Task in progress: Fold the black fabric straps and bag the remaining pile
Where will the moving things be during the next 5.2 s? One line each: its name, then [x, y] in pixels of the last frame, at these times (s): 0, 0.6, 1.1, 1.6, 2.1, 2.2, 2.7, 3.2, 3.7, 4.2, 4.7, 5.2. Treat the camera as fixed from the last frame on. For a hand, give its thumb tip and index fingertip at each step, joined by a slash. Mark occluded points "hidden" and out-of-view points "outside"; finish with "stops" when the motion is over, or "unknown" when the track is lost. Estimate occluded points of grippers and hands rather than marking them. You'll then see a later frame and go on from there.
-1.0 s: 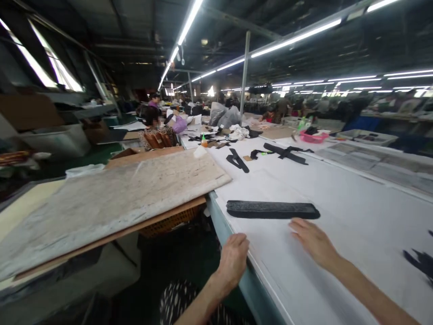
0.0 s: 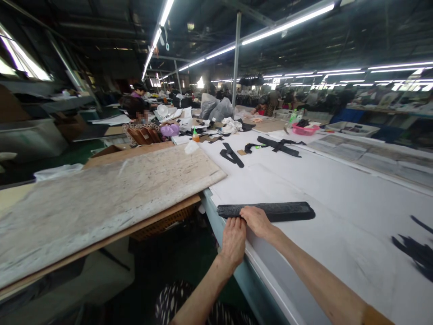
black fabric strap: [267, 209] [290, 204] [301, 221] [313, 240] [307, 245] [307, 245] [301, 246] [301, 247] [300, 249] [298, 249] [293, 248] [284, 250]
left hand: [239, 231]/[245, 223] [233, 225]/[240, 216] [232, 223]/[239, 213] [264, 220]/[266, 232] [248, 245]/[255, 243] [249, 244]/[254, 242] [242, 243]/[250, 244] [242, 246]/[247, 250] [242, 252]/[248, 249] [224, 248]/[232, 243] [242, 246]/[240, 255] [231, 253]/[229, 258]
right hand: [243, 214]/[242, 221] [343, 189]/[337, 200] unknown

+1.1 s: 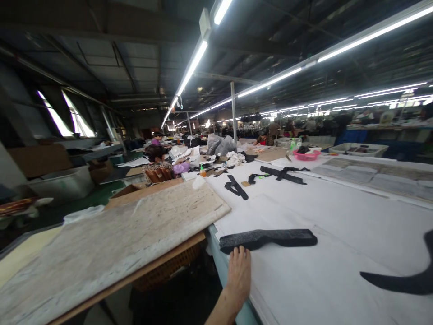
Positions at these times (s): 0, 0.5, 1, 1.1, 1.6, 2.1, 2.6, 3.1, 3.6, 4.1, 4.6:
black fabric strap: [312, 259] [329, 285] [325, 292] [325, 292] [319, 293] [319, 295] [319, 298] [316, 298] [309, 295] [301, 300] [272, 317]
left hand: [240, 264]/[248, 251] [269, 259]/[275, 274] [259, 292]/[266, 289] [259, 290]/[266, 289] [252, 290]/[261, 291] [253, 294]/[258, 299] [252, 301]/[259, 299] [232, 296]/[242, 290] [251, 294]/[250, 305] [241, 304]/[240, 311] [223, 324]/outside

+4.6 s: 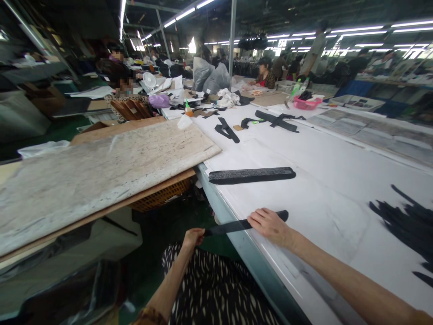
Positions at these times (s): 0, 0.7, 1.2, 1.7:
black fabric strap: [245, 224] [239, 224] [239, 224] [226, 231]
left hand: [207, 229]/[204, 233] [238, 221]/[234, 228] [231, 223]/[228, 229] [210, 233]/[207, 242]
right hand: [255, 219]/[250, 221] [248, 220]/[247, 222] [265, 216]/[261, 217] [255, 221]/[253, 223]

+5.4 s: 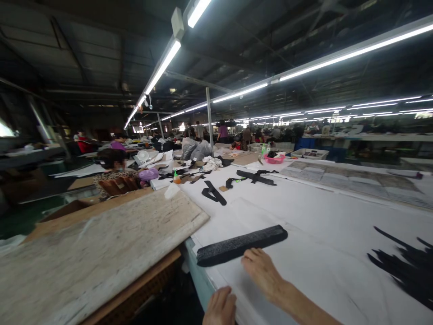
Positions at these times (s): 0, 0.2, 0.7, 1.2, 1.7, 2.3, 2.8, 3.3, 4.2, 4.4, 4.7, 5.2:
black fabric strap: hidden hidden hidden [247, 246] [250, 251] [248, 233] [273, 238] [276, 249] [283, 281] [278, 285] [274, 280] [284, 274]
right hand: [248, 262]/[246, 268] [235, 262]/[232, 264] [235, 262]/[231, 265] [234, 260]/[231, 266] [238, 261]/[234, 270] [258, 234]/[257, 237] [291, 220]/[296, 221] unknown

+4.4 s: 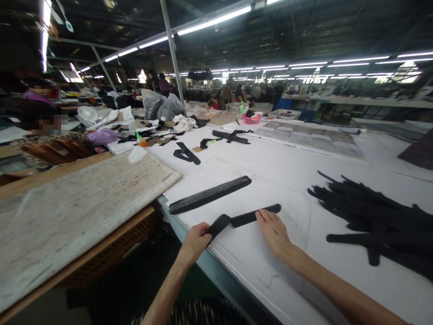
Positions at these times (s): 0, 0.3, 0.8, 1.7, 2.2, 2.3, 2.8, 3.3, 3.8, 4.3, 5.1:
black fabric strap: [238, 220] [236, 217] [244, 212] [246, 216] [246, 216] [245, 216] [245, 216] [244, 223] [241, 224] [237, 230] [213, 249]
left hand: [211, 237]/[214, 235] [197, 235]/[204, 231] [206, 231]/[211, 227] [201, 230]/[207, 228] [203, 235]/[207, 236] [203, 237]/[207, 236] [195, 239]/[207, 231] [190, 237]/[196, 239] [198, 240]/[197, 251] [191, 251]/[191, 259] [177, 276]/[175, 279]
right hand: [265, 222]/[253, 214] [271, 217]/[260, 211] [277, 205]/[271, 206] [220, 224]/[219, 228] [219, 226]/[218, 230] [219, 227]/[219, 230] [219, 229]/[213, 229] [221, 235]/[214, 236] [216, 236]/[215, 239] [231, 231]/[227, 233] [212, 244]/[211, 249]

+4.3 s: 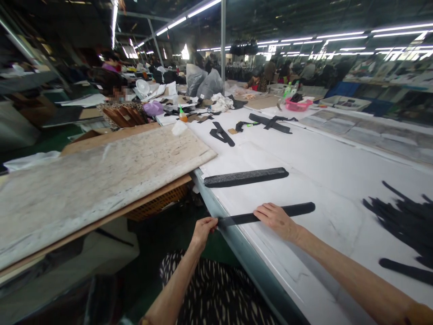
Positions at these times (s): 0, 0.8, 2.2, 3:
black fabric strap: [265, 215] [237, 224] [232, 226] [221, 233]
left hand: [219, 220]/[217, 226] [202, 235]/[200, 236] [225, 226]/[223, 231] [213, 234]/[211, 242]
right hand: [261, 214]/[255, 215] [240, 220]/[238, 224] [253, 217]/[250, 219] [242, 222]/[241, 225]

